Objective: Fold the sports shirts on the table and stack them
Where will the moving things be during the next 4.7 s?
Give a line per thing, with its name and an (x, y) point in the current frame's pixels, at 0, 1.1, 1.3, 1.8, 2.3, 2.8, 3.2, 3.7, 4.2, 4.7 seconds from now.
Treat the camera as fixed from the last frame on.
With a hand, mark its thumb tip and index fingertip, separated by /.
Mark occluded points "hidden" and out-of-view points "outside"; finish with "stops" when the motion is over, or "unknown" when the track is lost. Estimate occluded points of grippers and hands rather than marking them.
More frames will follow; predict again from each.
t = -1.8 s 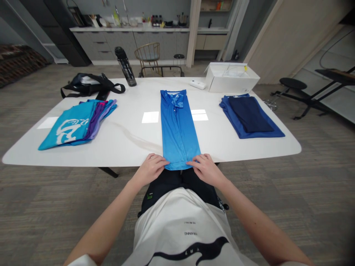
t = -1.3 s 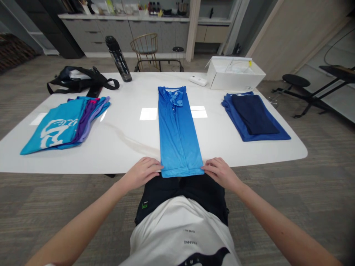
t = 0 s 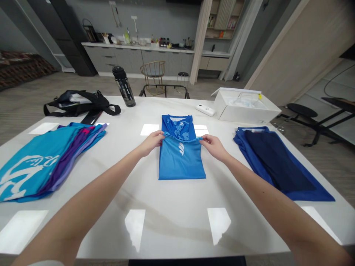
blue sports shirt with yellow logo: (181, 150) (180, 135) (180, 138) (179, 138) (180, 140) (180, 138) (178, 135) (178, 133) (178, 135) (179, 137)
left hand: (167, 138)/(166, 138) (168, 113)/(167, 108) (170, 116)/(172, 110) (175, 120)/(173, 116) (178, 122)/(176, 118) (179, 127)/(179, 125) (178, 131)/(179, 131) (179, 140)/(180, 138) (183, 152)/(182, 140) (176, 157)/(173, 145)
right hand: (199, 141)/(200, 142) (191, 113)/(191, 111) (187, 117)/(186, 112) (183, 120)/(185, 116) (180, 121)/(183, 117) (181, 126)/(181, 122) (181, 130)/(180, 129) (183, 138)/(181, 137) (182, 148)/(183, 138) (189, 155)/(194, 142)

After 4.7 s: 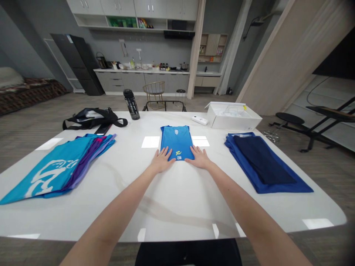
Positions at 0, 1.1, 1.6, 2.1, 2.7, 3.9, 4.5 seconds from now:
blue sports shirt with yellow logo: (177, 142) (178, 143) (178, 143) (177, 143) (180, 162) (181, 171) (181, 170)
left hand: (175, 158)/(173, 149) (171, 168)/(170, 158) (167, 166)/(169, 162) (161, 161)/(162, 161) (162, 183)/(162, 187) (164, 151)/(160, 149) (174, 145)/(173, 144)
right hand: (186, 157)/(191, 146) (188, 167)/(188, 158) (192, 164)/(190, 159) (197, 159)/(195, 160) (201, 184)/(202, 186) (194, 149)/(198, 148) (194, 147)/(195, 145)

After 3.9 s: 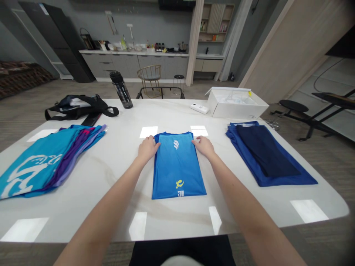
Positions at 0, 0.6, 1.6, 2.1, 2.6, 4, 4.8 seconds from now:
blue sports shirt with yellow logo: (177, 165) (177, 163) (301, 178) (270, 154) (265, 161) (260, 148) (260, 148)
left hand: (159, 143)/(154, 140) (170, 137)/(169, 135) (302, 152)/(297, 147) (252, 129)/(249, 126) (262, 140)/(262, 133) (261, 181)/(259, 175) (103, 162)/(108, 160)
right hand: (192, 141)/(197, 139) (192, 138)/(193, 136) (345, 157)/(350, 158) (286, 128)/(286, 126) (263, 135)/(258, 132) (267, 175)/(262, 171) (116, 160)/(116, 162)

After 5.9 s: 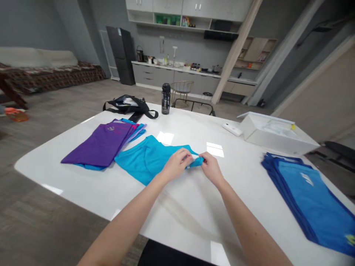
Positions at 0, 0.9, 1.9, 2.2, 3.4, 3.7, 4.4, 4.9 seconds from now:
turquoise sports T-shirt: (153, 159) (205, 166) (220, 162) (219, 178) (203, 182) (204, 182) (199, 181) (199, 181)
left hand: (191, 157)/(192, 159) (193, 167)/(194, 157) (216, 185)/(212, 182) (206, 191)/(200, 195) (172, 157)/(171, 152) (192, 163)/(194, 156) (193, 159)/(191, 157) (163, 141)/(161, 142)
right hand: (200, 160)/(197, 159) (238, 174)/(236, 174) (235, 171)/(239, 161) (230, 173)/(226, 166) (219, 196)/(217, 194) (211, 178)/(209, 175) (200, 163)/(202, 163) (218, 168)/(220, 169)

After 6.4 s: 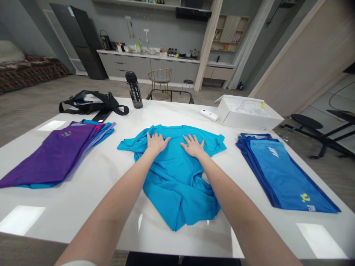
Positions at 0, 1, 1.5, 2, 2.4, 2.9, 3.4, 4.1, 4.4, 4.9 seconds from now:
turquoise sports T-shirt: (175, 171) (178, 161) (180, 154) (181, 152) (181, 155) (181, 161) (180, 163) (182, 163) (183, 166) (180, 169)
left hand: (170, 138)/(161, 136) (176, 122)/(169, 117) (173, 130)/(172, 125) (180, 156)/(182, 152) (185, 189)/(187, 184) (159, 206)/(161, 197) (154, 216)/(159, 210) (129, 206)/(138, 197) (129, 214)/(138, 206) (111, 218)/(121, 209)
right hand: (181, 143)/(184, 136) (184, 128)/(187, 124) (202, 128)/(206, 126) (193, 150)/(194, 150) (194, 185)/(194, 178) (218, 209)/(216, 201) (224, 221)/(219, 221) (242, 225)/(234, 217) (246, 224)/(239, 215) (248, 231)/(242, 223)

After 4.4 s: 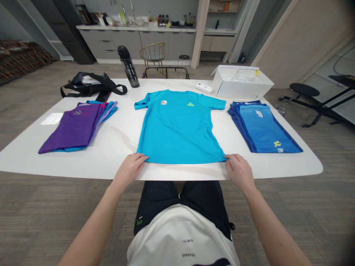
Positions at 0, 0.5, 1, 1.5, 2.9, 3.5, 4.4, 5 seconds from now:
turquoise sports T-shirt: (180, 126) (178, 128) (178, 132) (176, 136) (176, 140) (174, 132) stops
left hand: (142, 161)/(148, 158) (130, 161)/(136, 158) (130, 173)/(136, 169) (128, 176)/(133, 174) (169, 108)/(166, 111) (156, 101)/(156, 106) (157, 99)/(152, 97) (163, 101)/(158, 98)
right hand: (228, 161)/(224, 157) (228, 164)/(225, 161) (229, 172)/(225, 169) (229, 176)/(225, 171) (184, 112)/(186, 116) (182, 102)/(183, 106) (187, 99)/(189, 98) (185, 96)/(186, 96)

